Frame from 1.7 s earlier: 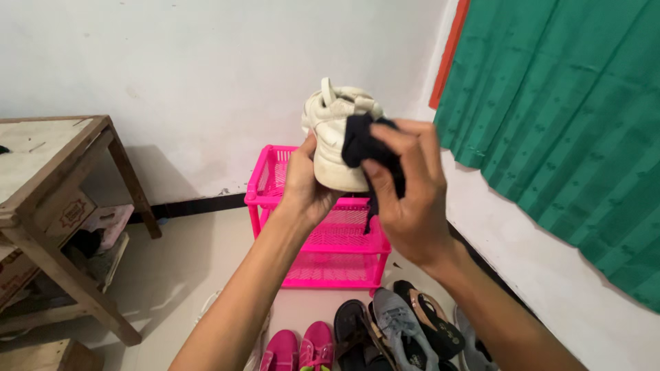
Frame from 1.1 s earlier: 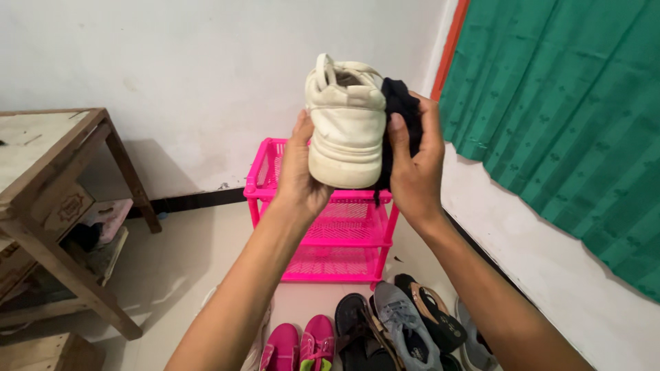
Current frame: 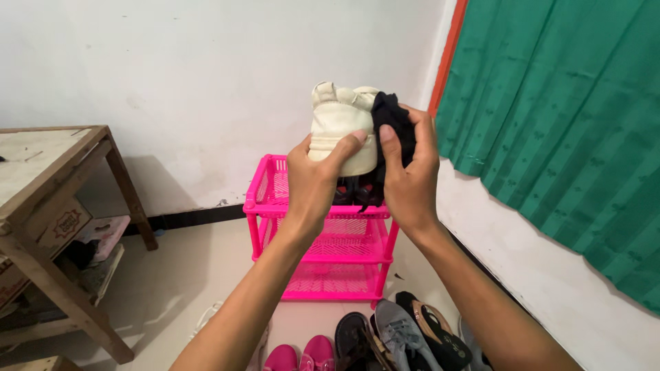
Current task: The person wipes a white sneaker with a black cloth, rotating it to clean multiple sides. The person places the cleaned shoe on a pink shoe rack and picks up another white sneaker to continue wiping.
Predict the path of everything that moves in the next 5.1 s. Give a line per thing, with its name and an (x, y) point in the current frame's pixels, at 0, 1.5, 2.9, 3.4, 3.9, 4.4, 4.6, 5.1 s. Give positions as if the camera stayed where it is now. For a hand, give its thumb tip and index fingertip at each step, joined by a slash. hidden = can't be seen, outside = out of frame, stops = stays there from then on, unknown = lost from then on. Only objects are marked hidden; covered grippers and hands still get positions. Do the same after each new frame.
white sneaker: (344, 126) (335, 144) (322, 157) (316, 154) (318, 158) (320, 161) (327, 164) (310, 165)
black cloth: (392, 124) (391, 122) (367, 138) (377, 138) (370, 133) (388, 140) (401, 144) (356, 133)
left hand: (357, 136)/(355, 132) (307, 153)/(327, 146) (304, 166)/(320, 156) (282, 162)/(304, 152) (288, 167)/(310, 155) (279, 173)/(304, 156) (283, 177)/(303, 152) (284, 175)/(302, 150)
right hand: (385, 126)/(392, 110) (392, 121)/(398, 102) (363, 145)/(367, 125) (380, 137)/(382, 116) (369, 141)/(371, 120) (391, 128)/(391, 112) (403, 128)/(405, 115) (360, 143)/(359, 120)

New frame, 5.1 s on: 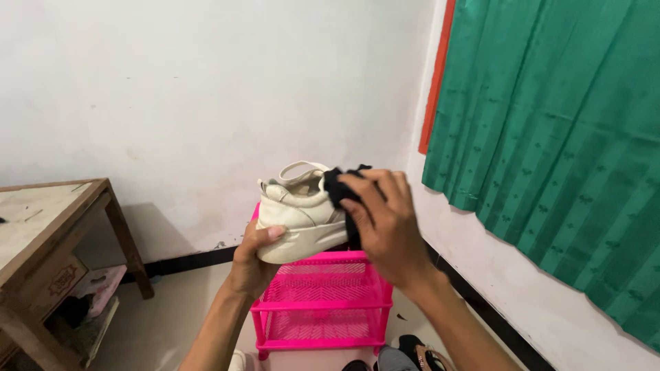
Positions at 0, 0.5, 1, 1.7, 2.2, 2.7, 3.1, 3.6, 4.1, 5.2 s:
white sneaker: (302, 216) (328, 224) (335, 224) (392, 236) (389, 241) (358, 222) (374, 239) (357, 224) (376, 244) (366, 227)
black cloth: (343, 191) (390, 199) (417, 192) (438, 181) (410, 163) (372, 201) (399, 164) (360, 224) (406, 177) (385, 202)
left hand: (276, 229)/(295, 200) (285, 237)/(308, 212) (285, 240)/(308, 215) (334, 217)/(384, 212) (376, 259)/(384, 241) (356, 250)/(350, 223) (368, 268)/(354, 234) (351, 246)/(345, 226) (369, 263)/(365, 237) (359, 250)/(355, 224)
right hand: (347, 201)/(346, 179) (389, 187)/(391, 177) (417, 181)/(418, 178) (422, 176)/(429, 171) (408, 165)/(407, 154) (384, 220)/(365, 194) (398, 168)/(401, 149) (374, 242)/(352, 221) (404, 186)/(407, 163) (395, 222)/(379, 194)

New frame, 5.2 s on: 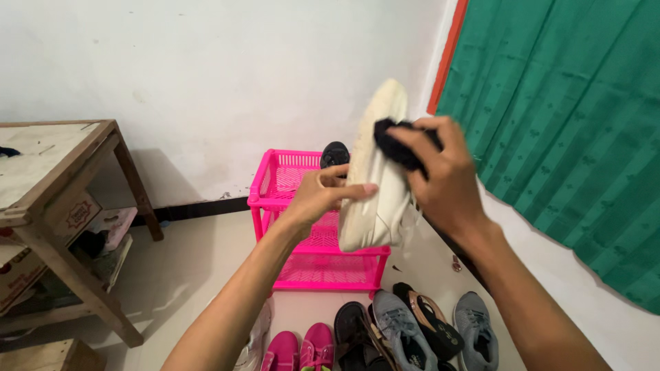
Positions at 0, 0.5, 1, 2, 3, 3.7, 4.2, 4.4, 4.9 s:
white sneaker: (375, 173) (372, 163) (385, 173) (332, 119) (318, 131) (325, 133) (331, 147) (334, 145) (355, 161)
black cloth: (400, 142) (401, 136) (411, 137) (385, 172) (388, 163) (394, 158) (353, 182) (371, 169) (418, 141)
left hand: (369, 193)/(363, 171) (360, 181)/(361, 168) (377, 190)/(375, 174) (330, 142)/(326, 136) (297, 139)/(325, 131) (294, 137)/(324, 124) (309, 153)/(341, 150) (310, 150)/(344, 149) (332, 159)/(369, 168)
right hand: (408, 163)/(396, 133) (413, 155)/(397, 123) (413, 155)/(405, 124) (393, 193)/(379, 164) (384, 168)/(392, 145) (390, 157)/(400, 137) (356, 192)/(358, 170) (367, 179)/(379, 153) (415, 135)/(424, 123)

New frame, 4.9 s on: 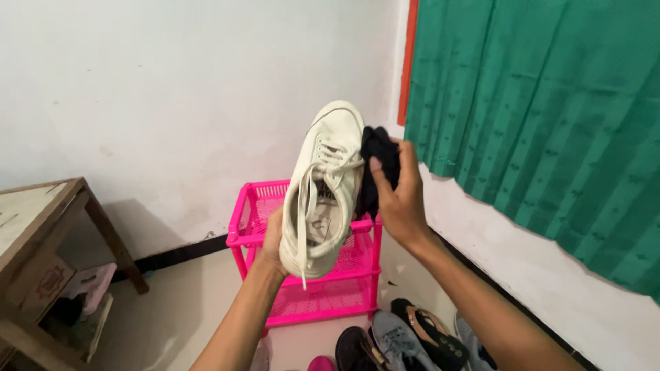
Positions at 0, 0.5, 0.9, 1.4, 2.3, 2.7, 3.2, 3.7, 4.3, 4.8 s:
white sneaker: (323, 191) (322, 188) (349, 208) (341, 208) (350, 223) (349, 226) (348, 221) (340, 200) (346, 207) (332, 169)
black cloth: (377, 165) (373, 182) (414, 130) (384, 175) (380, 159) (394, 155) (386, 169) (351, 215) (372, 185) (361, 202)
left hand: (300, 192)/(337, 195) (296, 189)/(334, 195) (327, 199)/(354, 208) (323, 198)/(349, 203) (342, 209)/(351, 221) (345, 212)/(355, 209) (345, 210)/(350, 201) (329, 198)/(335, 190) (335, 198)/(344, 195) (327, 185)/(330, 180)
right hand: (373, 160)/(381, 147) (369, 180)/(377, 171) (406, 134)/(413, 127) (378, 187)/(384, 165) (393, 176)/(381, 149) (397, 169)/(393, 148) (399, 181)/(382, 160) (372, 231)/(345, 209) (377, 202)/(367, 177) (380, 215)/(352, 198)

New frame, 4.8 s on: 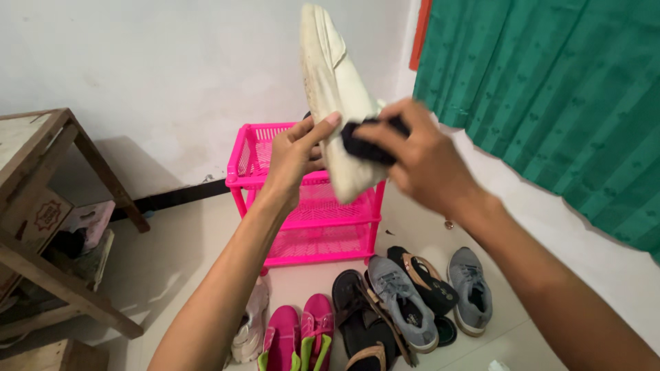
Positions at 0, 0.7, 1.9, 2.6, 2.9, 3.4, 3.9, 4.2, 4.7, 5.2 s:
white sneaker: (338, 103) (295, 73) (268, 55) (270, 114) (268, 129) (274, 122) (281, 135) (281, 135) (282, 134) (290, 141)
black cloth: (369, 140) (380, 119) (337, 107) (361, 99) (342, 113) (354, 132) (337, 134) hidden hidden hidden
black shoe with red insole: (342, 142) (342, 142) (342, 142) (342, 142) (342, 142) (342, 142) (336, 124) (338, 123) (343, 119) (345, 120)
black shoe with red insole: (314, 123) (314, 123) (314, 123) (314, 123) (314, 123) (314, 123) (314, 123) (301, 105) (303, 109) (309, 122)
left hand: (332, 120)/(335, 117) (313, 96)/(289, 97) (282, 80)/(284, 84) (248, 113)/(278, 105) (250, 131)/(272, 126) (258, 118)/(276, 119) (272, 131)/(286, 135) (270, 133)/(286, 136) (275, 133)/(290, 138) (280, 139)/(294, 146)
right hand: (388, 156)/(360, 134) (372, 134)/(373, 105) (344, 129)/(334, 95) (351, 99)/(364, 92) (337, 110)/(350, 104) (347, 122)/(358, 120) (320, 137)/(351, 118) (322, 134)/(339, 117) (330, 136)/(339, 117) (330, 134)/(340, 114)

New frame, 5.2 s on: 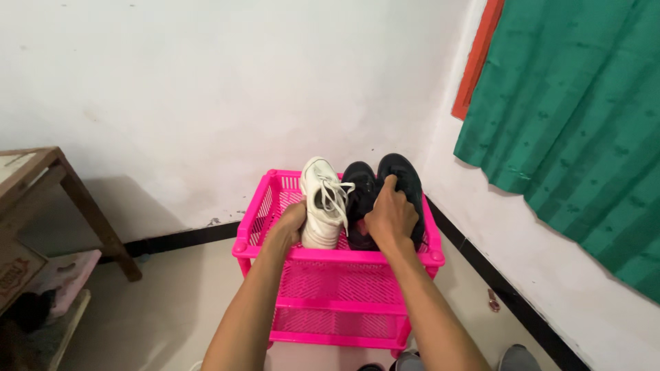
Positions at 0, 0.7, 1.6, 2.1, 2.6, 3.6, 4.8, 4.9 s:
black cloth: hidden (380, 197) (381, 192) (429, 205) (394, 247) (358, 365) outside outside
white sneaker: outside outside outside outside outside outside (365, 362) outside
black shoe with red insole: (400, 192) (402, 192) (403, 194) (409, 213) stops
left hand: (310, 196)/(325, 203) (308, 209)/(313, 198) (313, 194)/(304, 189) (274, 189)/(276, 192) (279, 257)/(286, 250) outside outside outside
right hand: (378, 205)/(392, 180) (383, 210)/(394, 185) (369, 193)/(398, 177) (403, 175)/(435, 172) (402, 208)/(413, 202) (390, 342)/(365, 335) outside outside

